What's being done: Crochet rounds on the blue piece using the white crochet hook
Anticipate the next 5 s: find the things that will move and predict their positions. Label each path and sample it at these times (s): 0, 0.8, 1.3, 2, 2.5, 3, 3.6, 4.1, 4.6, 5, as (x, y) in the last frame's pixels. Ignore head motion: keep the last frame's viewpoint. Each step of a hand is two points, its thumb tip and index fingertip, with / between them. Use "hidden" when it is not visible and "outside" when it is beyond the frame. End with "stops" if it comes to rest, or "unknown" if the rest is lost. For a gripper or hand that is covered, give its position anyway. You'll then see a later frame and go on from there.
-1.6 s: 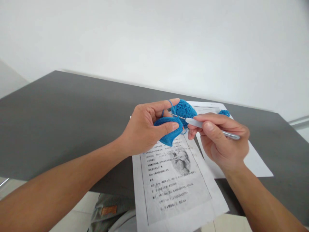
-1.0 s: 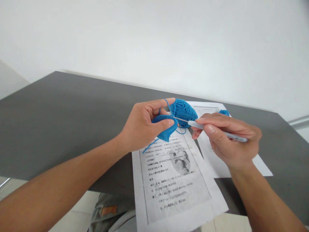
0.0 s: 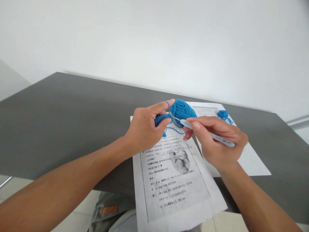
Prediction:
white crochet hook: (201, 131) (192, 130) (183, 131) (177, 126) (179, 127) (177, 127) (206, 135) (192, 125) (187, 131) (185, 134)
blue crocheted piece: (163, 122) (168, 127) (166, 127) (162, 126) (159, 122) (156, 121) (158, 128) (164, 122) (165, 124) (164, 129)
left hand: (169, 118)/(175, 103) (182, 122)/(178, 106) (179, 117)/(175, 97) (176, 114)/(173, 93) (173, 111)/(169, 91) (165, 115)/(169, 94) (168, 125)/(178, 107) (176, 115)/(174, 95) (179, 115)/(173, 97) (179, 116)/(179, 96)
right hand: (189, 125)/(185, 122) (183, 128)/(178, 121) (177, 134)/(170, 124) (175, 137)/(166, 133) (181, 138)/(175, 133) (182, 137)/(175, 132) (200, 132)/(197, 126) (190, 121)/(184, 115) (179, 130)/(172, 119) (175, 138)/(178, 118)

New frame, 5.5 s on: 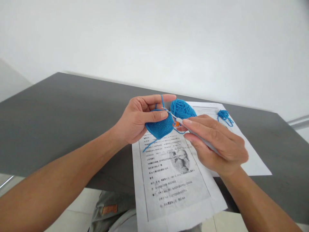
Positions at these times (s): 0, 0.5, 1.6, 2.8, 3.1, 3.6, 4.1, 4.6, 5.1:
white crochet hook: (192, 131) (189, 130) (179, 132) (194, 121) (194, 122) (193, 122) (194, 123) (199, 124) (202, 127)
blue crocheted piece: (160, 125) (155, 124) (150, 127) (165, 128) (171, 132) (171, 132) (169, 131) (167, 129) (165, 129)
left hand: (174, 116)/(176, 99) (170, 118)/(174, 104) (165, 126)/(171, 116) (179, 125)/(175, 116) (185, 134)/(180, 123) (182, 132)/(183, 114) (181, 131)/(179, 103) (178, 126)/(177, 101) (174, 124)/(176, 102)
right hand: (183, 134)/(183, 123) (185, 136)/(181, 127) (185, 141)/(176, 137) (199, 120)/(191, 116) (198, 122)/(191, 116) (197, 122)/(191, 116) (196, 124)/(190, 117) (199, 125)/(195, 117) (200, 128)/(198, 120)

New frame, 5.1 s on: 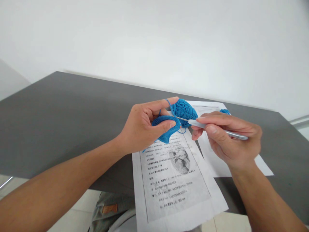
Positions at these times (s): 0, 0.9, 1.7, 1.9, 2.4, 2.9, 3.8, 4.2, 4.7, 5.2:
white crochet hook: (207, 128) (207, 129) (205, 132) (204, 132) (197, 132) (198, 131) (193, 132) (194, 131) (191, 132) (184, 131)
blue crocheted piece: (167, 129) (164, 126) (162, 121) (163, 121) (167, 123) (170, 127) (168, 126) (168, 125) (166, 124) (166, 127)
left hand: (176, 125)/(178, 100) (173, 121)/(176, 98) (168, 118)/(178, 100) (168, 117)/(180, 105) (175, 120)/(183, 105) (183, 120)/(182, 101) (177, 117)/(177, 97) (184, 115)/(177, 94) (182, 117)/(171, 87) (187, 112)/(175, 86)
right hand: (204, 129)/(202, 120) (196, 130)/(197, 120) (191, 133)/(192, 122) (190, 134)/(190, 122) (183, 130)/(180, 120) (186, 132)/(185, 119) (183, 130)/(180, 121) (184, 131)/(181, 120) (181, 132)/(179, 122) (178, 135)/(175, 118)

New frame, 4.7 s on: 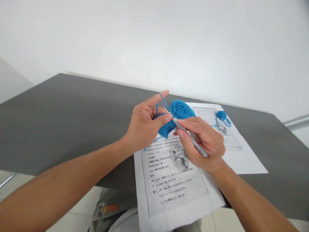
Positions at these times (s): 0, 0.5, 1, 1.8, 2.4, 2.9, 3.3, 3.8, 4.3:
white crochet hook: (186, 132) (179, 131) (179, 124) (175, 127) (199, 138) (198, 122) (190, 129) (185, 132) (181, 135)
blue crocheted piece: (165, 125) (164, 127) (163, 125) (157, 120) (159, 127) (165, 125) (167, 125) (165, 125) (164, 129)
left hand: (179, 119)/(170, 92) (182, 116)/(173, 92) (178, 117)/(169, 87) (168, 115)/(163, 85) (170, 125)/(176, 99) (174, 120)/(175, 92) (177, 118)/(172, 93) (176, 117)/(173, 93) (181, 120)/(178, 90)
right hand: (178, 132)/(175, 124) (175, 135)/(171, 121) (180, 137)/(178, 125) (179, 139)/(170, 127) (190, 139)/(184, 131) (204, 114)/(191, 118) (188, 126)/(181, 120) (178, 131)/(173, 123) (173, 137)/(173, 127)

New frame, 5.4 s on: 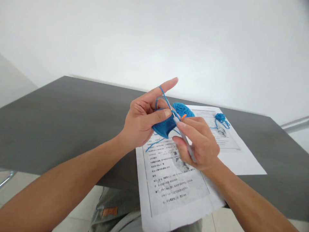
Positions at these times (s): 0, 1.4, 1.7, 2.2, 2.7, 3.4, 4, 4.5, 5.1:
white crochet hook: (182, 131) (185, 123) (171, 123) (177, 125) (182, 124) (192, 119) (201, 122) (205, 124) (208, 125)
blue crocheted piece: (164, 124) (160, 119) (159, 118) (157, 121) (158, 118) (161, 120) (164, 124) (162, 127) (162, 128)
left hand: (177, 113)/(175, 81) (171, 109)/(168, 80) (172, 107)/(168, 82) (169, 106)/(170, 84) (166, 106)/(168, 86) (172, 107)/(172, 89) (176, 113)/(179, 95) (179, 116)/(180, 99) (179, 120)/(183, 104)
right hand: (173, 136)/(170, 127) (182, 125)/(174, 111) (167, 129)/(163, 112) (170, 131)/(178, 115) (175, 131)/(175, 115) (186, 124)/(186, 111) (191, 124)/(192, 114) (195, 125)/(196, 117) (200, 126)/(200, 118)

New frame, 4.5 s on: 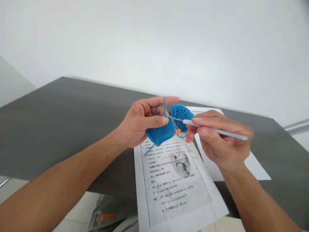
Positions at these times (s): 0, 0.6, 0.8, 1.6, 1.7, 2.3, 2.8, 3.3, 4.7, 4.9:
white crochet hook: (208, 128) (211, 130) (212, 130) (212, 133) (212, 134) (215, 133) (213, 135) (216, 133) (193, 122) (194, 122)
blue crocheted piece: (160, 131) (159, 133) (159, 133) (157, 134) (157, 134) (158, 136) (157, 135) (157, 137) (168, 132) (168, 132)
left hand: (178, 120)/(180, 101) (178, 124)/(183, 106) (178, 125)/(182, 107) (176, 131)/(181, 117) (175, 132)/(181, 117) (177, 131)/(183, 120) (174, 132)/(180, 121) (175, 136)/(183, 123) (181, 132)/(173, 96) (181, 131)/(171, 94)
right hand: (196, 130)/(197, 121) (202, 131)/(201, 122) (203, 132)/(202, 122) (199, 135)/(199, 127) (199, 137)/(198, 128) (205, 135)/(202, 125) (197, 137)/(196, 128) (205, 135)/(202, 128) (195, 121)/(190, 115) (197, 121)/(191, 115)

